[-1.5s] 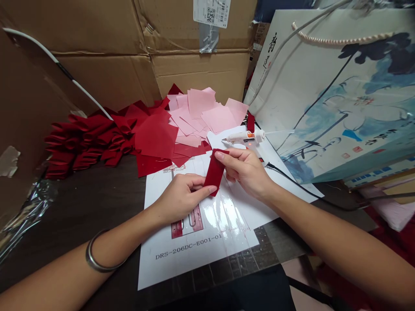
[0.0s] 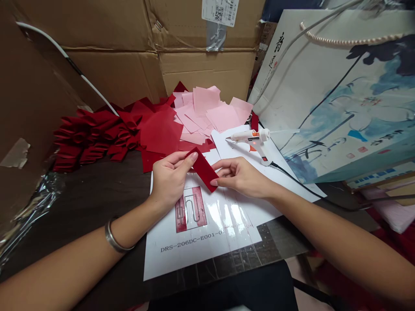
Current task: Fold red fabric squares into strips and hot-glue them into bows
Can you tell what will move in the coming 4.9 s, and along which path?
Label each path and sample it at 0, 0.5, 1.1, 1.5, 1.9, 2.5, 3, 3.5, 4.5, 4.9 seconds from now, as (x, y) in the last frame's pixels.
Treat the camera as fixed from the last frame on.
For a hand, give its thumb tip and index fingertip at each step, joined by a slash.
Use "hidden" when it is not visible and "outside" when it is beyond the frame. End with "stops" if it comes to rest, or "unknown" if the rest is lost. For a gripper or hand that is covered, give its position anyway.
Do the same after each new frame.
folded red fabric strip: (204, 169) (206, 172) (214, 169) (215, 166) (210, 166) (209, 157) (204, 161) (208, 171) stops
left hand: (199, 154)/(198, 155) (198, 154)/(197, 154) (204, 167)/(212, 161) (215, 175)/(217, 173) (210, 170)/(209, 175) (200, 153)/(202, 153) (199, 158)/(199, 143) (211, 178)/(212, 161) (210, 177)/(210, 161) (208, 177)/(212, 164)
right hand: (211, 183)/(205, 176) (212, 189)/(208, 179) (220, 161)/(208, 151) (221, 157)/(226, 162) (222, 155)/(224, 160) (222, 154)/(226, 159) (218, 159)/(221, 165) (211, 167)/(211, 170) (250, 147)/(267, 156) (245, 149)/(248, 158)

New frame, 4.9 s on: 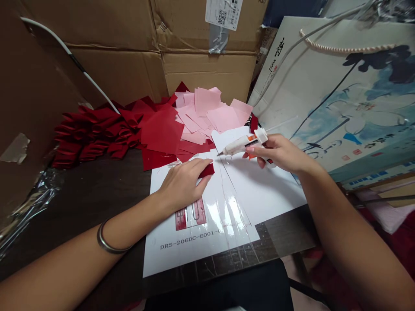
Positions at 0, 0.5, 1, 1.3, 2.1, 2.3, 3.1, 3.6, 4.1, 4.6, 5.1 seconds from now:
folded red fabric strip: (206, 170) (204, 172) (204, 177) (204, 176) (204, 175) (204, 176) (205, 175) (205, 172) (210, 169) (212, 174) (214, 178)
white hot glue gun: (245, 143) (236, 155) (234, 160) (233, 159) (231, 156) (231, 157) (251, 134) (247, 134) stops
left hand: (208, 176)/(212, 163) (205, 170)/(205, 164) (204, 175)/(203, 175) (203, 175)/(202, 176) (203, 176)/(202, 177) (203, 176)/(201, 177) (204, 174)/(203, 173) (200, 181)/(208, 168) (204, 172)/(214, 166) (209, 178)/(216, 170) (209, 178)/(215, 177)
right hand: (245, 149)/(247, 158) (237, 162)/(242, 170) (234, 168)/(236, 171) (233, 168)/(245, 173) (231, 165)/(244, 169) (231, 168)/(238, 169) (248, 143)/(250, 149) (244, 145)/(246, 146) (223, 171)/(226, 159) (223, 176)/(216, 176) (224, 177)/(216, 176)

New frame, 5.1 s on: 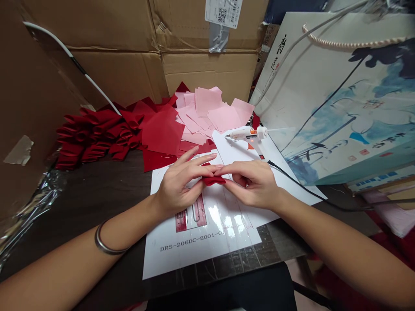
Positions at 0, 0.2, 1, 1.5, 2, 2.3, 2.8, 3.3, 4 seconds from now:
right hand: (224, 178)/(216, 177) (224, 179)/(217, 180) (222, 179)/(218, 181) (224, 177)/(217, 180) (223, 178)/(220, 181) (226, 179)/(221, 185) (225, 177)/(222, 179) stops

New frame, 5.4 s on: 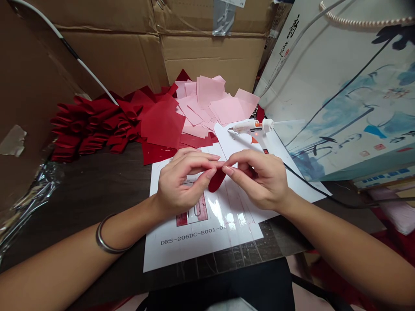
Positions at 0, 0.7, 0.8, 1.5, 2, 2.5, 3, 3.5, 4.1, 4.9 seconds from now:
left hand: (215, 172)/(219, 169) (218, 177)/(221, 172) (218, 178)/(222, 173) (218, 179)/(220, 177) (217, 180)/(220, 177) (215, 179)/(219, 177) (213, 177)/(217, 175) (213, 174)/(216, 172) (218, 180)/(217, 176) (219, 181)/(217, 178)
right hand: (226, 169)/(226, 171) (226, 173)/(226, 172) (226, 174)/(225, 174) (225, 177)/(223, 175) (225, 179)/(224, 179) (226, 179)/(225, 178) (226, 176)/(227, 177) (227, 174)/(227, 177) (225, 181)/(228, 183) (227, 183)/(228, 184)

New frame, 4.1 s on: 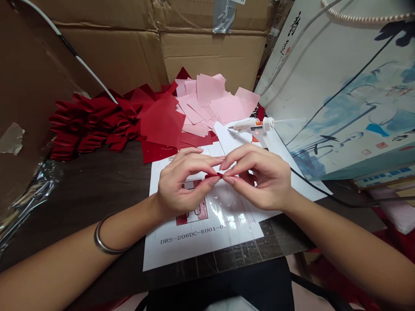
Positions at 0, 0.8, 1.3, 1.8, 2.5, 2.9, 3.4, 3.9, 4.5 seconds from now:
folded red fabric strip: (219, 176) (218, 177) (219, 179) (220, 179) (220, 178) (220, 179) (219, 176) (217, 170) (215, 160)
left hand: (218, 179)/(217, 175) (219, 180)/(218, 177) (214, 179)/(218, 177) (215, 178)/(219, 177) (215, 178)/(218, 178) (215, 178)/(219, 177) (213, 173)/(218, 172) (223, 179)/(229, 160) (210, 167)/(222, 144)
right hand: (226, 180)/(229, 181) (227, 181)/(229, 183) (227, 182)/(229, 184) (228, 181)/(230, 184) (228, 182)/(230, 184) (228, 182)/(230, 184) (230, 171)/(230, 174) (230, 168)/(229, 165) (216, 167)/(218, 167)

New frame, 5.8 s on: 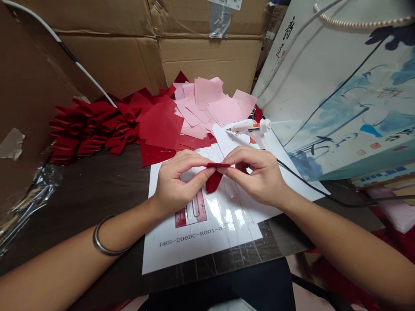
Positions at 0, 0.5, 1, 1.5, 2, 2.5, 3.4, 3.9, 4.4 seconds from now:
left hand: (213, 171)/(218, 169) (212, 171)/(219, 169) (214, 173)/(220, 170) (214, 176)/(217, 175) (214, 180)/(214, 186) (214, 180)/(213, 187) (213, 180)/(214, 187) (213, 179)/(213, 186) (220, 181)/(219, 176)
right hand: (221, 169)/(220, 171) (222, 172)/(219, 173) (224, 171)/(222, 173) (227, 173)/(224, 176) (225, 175)/(222, 175) (225, 174)/(222, 175) (226, 174)/(222, 176) (226, 174)/(222, 176) (226, 178)/(222, 179)

